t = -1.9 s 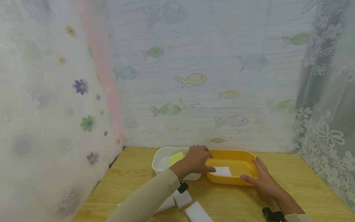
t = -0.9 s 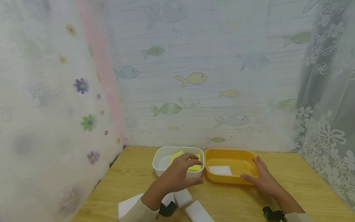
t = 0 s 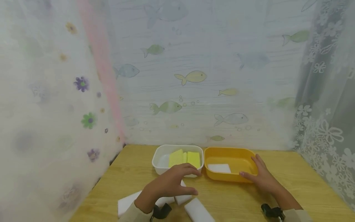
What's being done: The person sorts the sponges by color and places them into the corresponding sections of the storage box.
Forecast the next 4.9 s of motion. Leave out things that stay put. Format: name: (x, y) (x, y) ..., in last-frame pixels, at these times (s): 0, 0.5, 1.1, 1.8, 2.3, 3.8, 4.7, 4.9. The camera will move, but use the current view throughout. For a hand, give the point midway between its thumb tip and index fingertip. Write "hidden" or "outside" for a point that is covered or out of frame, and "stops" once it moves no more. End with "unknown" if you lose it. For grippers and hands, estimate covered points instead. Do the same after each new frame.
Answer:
white rectangular sponge: (199, 211) (199, 211) (199, 211) (199, 211) (200, 212) (208, 197) (214, 171) (214, 166)
left hand: (198, 185) (195, 196) (190, 203) (191, 204) (189, 205) (196, 192) (202, 171) (203, 166)

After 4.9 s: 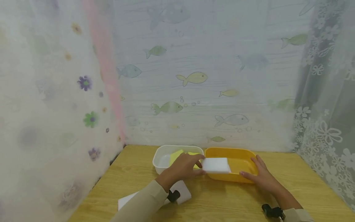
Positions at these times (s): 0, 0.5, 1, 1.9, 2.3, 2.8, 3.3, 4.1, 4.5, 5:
white rectangular sponge: (215, 165) (218, 157) (221, 154) (219, 154) (219, 156) (218, 157) (218, 156) (219, 161) stops
left hand: (204, 166) (207, 157) (210, 155) (208, 156) (208, 158) (208, 159) (208, 159) (207, 160) (207, 160) (206, 155)

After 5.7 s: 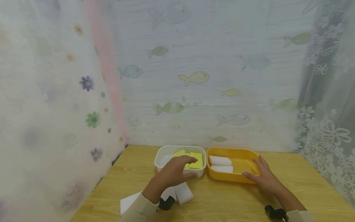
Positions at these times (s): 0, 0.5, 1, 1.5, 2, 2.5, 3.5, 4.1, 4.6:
white rectangular sponge: (183, 193) (183, 193) (183, 193) (183, 193) (183, 193) (184, 191) (195, 190) (196, 195) (201, 188)
white rectangular sponge: (168, 195) (168, 195) (168, 195) (168, 195) (168, 195) (168, 195) (168, 195) (168, 195) (178, 200)
left hand: (196, 168) (199, 181) (200, 187) (200, 192) (197, 191) (182, 188) (187, 185) (189, 190) (193, 188)

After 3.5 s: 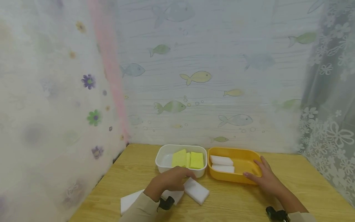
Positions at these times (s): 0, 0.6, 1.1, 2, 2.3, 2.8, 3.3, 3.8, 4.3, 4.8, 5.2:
white rectangular sponge: (196, 191) (197, 196) (202, 189) (207, 176) (208, 176) (209, 173) (215, 167) (218, 139) (227, 143) (226, 150) (227, 156)
white rectangular sponge: (172, 196) (172, 196) (178, 200) (187, 201) (190, 202) (198, 208) stops
left hand: (188, 184) (189, 190) (194, 187) (199, 177) (200, 177) (202, 173) (207, 165) (211, 140) (217, 140) (217, 147) (217, 152)

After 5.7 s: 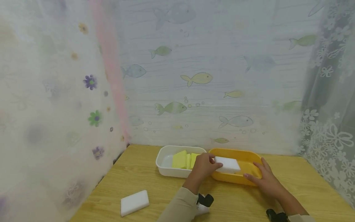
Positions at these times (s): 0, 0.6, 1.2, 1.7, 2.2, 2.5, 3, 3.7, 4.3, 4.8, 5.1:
left hand: (217, 161) (218, 164) (217, 163) (216, 164) (216, 166) (215, 166) (214, 164) (197, 176) (187, 198) (183, 204) (183, 204)

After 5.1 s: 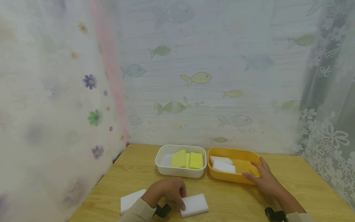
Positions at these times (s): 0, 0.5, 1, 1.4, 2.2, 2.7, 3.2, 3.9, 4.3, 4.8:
white rectangular sponge: (194, 205) (194, 206) (196, 206) (197, 202) (200, 191) (212, 174) (218, 163) (229, 159) (233, 161) (242, 161)
left hand: (182, 203) (182, 203) (184, 201) (185, 196) (189, 187) (198, 172) (205, 164) (219, 161) (226, 162) (234, 163)

